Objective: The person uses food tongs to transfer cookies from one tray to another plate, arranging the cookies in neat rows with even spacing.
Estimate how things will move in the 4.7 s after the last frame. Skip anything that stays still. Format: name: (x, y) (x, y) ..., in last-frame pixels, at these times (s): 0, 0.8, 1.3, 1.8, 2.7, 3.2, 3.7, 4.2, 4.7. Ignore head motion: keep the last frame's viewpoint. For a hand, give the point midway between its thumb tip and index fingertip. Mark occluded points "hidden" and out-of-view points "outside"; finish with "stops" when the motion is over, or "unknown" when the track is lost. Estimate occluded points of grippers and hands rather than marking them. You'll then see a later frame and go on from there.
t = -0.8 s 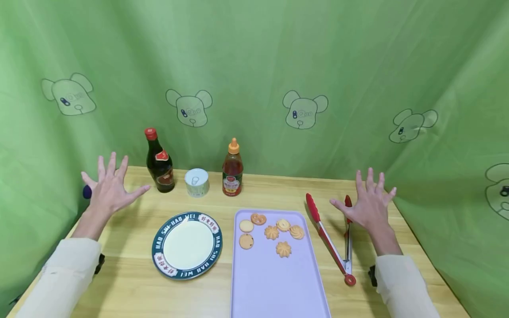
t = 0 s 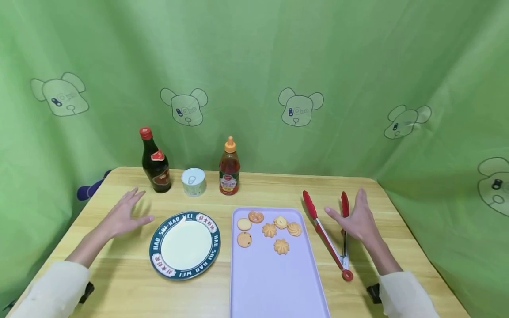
red and steel food tongs: (334, 237) (334, 237) (334, 236) (333, 221) (330, 224) (337, 229) stops
left hand: (163, 203) (176, 229) (176, 237) stops
right hand: (356, 198) (347, 221) (345, 226) (344, 215) (335, 220) (341, 227) stops

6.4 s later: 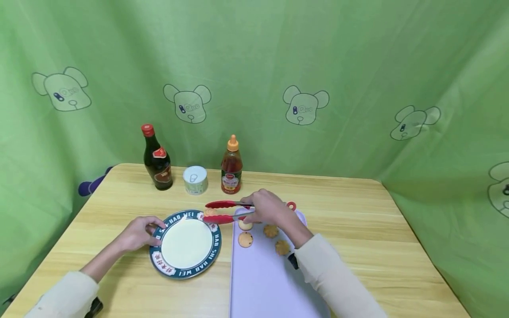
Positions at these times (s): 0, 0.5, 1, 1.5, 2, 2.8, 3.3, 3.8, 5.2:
red and steel food tongs: (247, 210) (221, 218) (217, 220) (222, 222) (251, 223) (301, 229) (313, 234) (312, 234) (289, 221)
round swirl cookie: (210, 213) (187, 222) (182, 226) stops
flower-shaped cookie: (271, 231) (271, 231) (271, 231) (271, 231) (271, 231) (271, 231) (271, 231) (271, 231) (248, 218)
right hand: (254, 211) (230, 219) (225, 222) (232, 223) (261, 221) (308, 228) (317, 232) (318, 233) (295, 222)

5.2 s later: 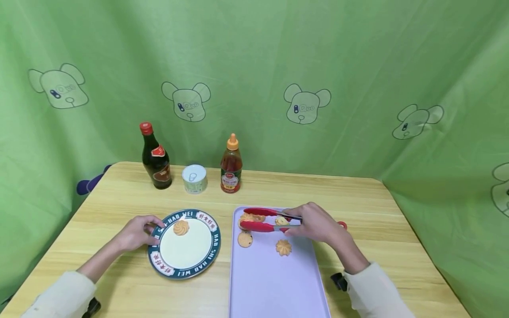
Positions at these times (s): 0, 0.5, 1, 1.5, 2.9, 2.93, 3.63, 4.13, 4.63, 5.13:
red and steel food tongs: (289, 222) (263, 218) (240, 222) (235, 224) (283, 235) (285, 235) (289, 242) (289, 242) (285, 233) (267, 224)
flower-shaped cookie: (247, 218) (223, 217) (203, 223) (198, 225) stops
round chocolate chip cookie: (245, 239) (245, 239) (245, 239) (245, 239) (245, 239) (245, 239) (245, 239) (245, 238) (241, 230) (223, 221)
right hand: (296, 222) (270, 217) (248, 222) (242, 224) (290, 234) (290, 234) (295, 240) (295, 240) (291, 232) (274, 224)

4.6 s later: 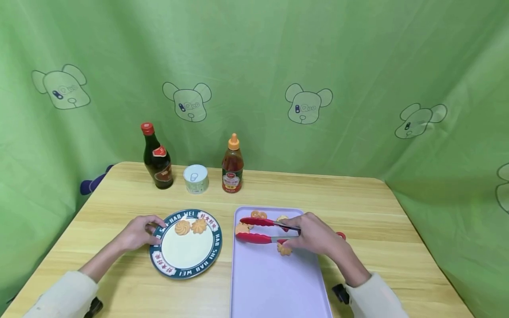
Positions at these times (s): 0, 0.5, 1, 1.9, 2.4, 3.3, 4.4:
red and steel food tongs: (286, 233) (268, 224) (241, 223) (211, 234) (209, 235) (223, 234) (292, 230)
round chocolate chip cookie: (242, 230) (225, 221) (198, 223) (171, 238) (169, 240) stops
right hand: (293, 232) (275, 224) (249, 223) (221, 235) (218, 237) (233, 234) (299, 228)

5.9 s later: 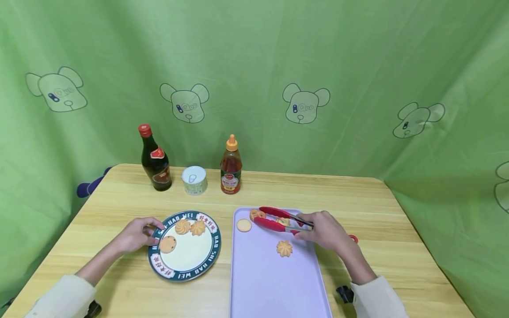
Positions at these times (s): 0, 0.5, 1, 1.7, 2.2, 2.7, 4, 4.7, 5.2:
red and steel food tongs: (301, 228) (286, 226) (258, 227) (233, 238) (230, 240) (245, 239) (319, 235) (326, 237) (325, 236)
pretzel-shaped cookie: (257, 215) (239, 217) (212, 221) (188, 237) (187, 241) stops
right hand: (307, 225) (292, 225) (266, 227) (242, 238) (239, 241) (252, 240) (323, 232) (330, 234) (330, 232)

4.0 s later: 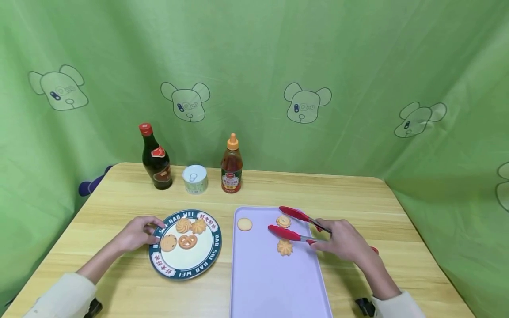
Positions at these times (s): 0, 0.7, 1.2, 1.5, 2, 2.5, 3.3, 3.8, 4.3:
red and steel food tongs: (320, 234) (327, 236) (326, 236) (323, 233) (306, 226) (272, 226) (248, 237) (250, 240) (268, 236)
pale ring swirl cookie: (283, 221) (283, 221) (282, 220) (279, 218) (262, 214) (228, 219) (206, 236) stops
right hand: (323, 231) (331, 233) (331, 231) (328, 229) (312, 224) (279, 225) (257, 237) (258, 238) (275, 235)

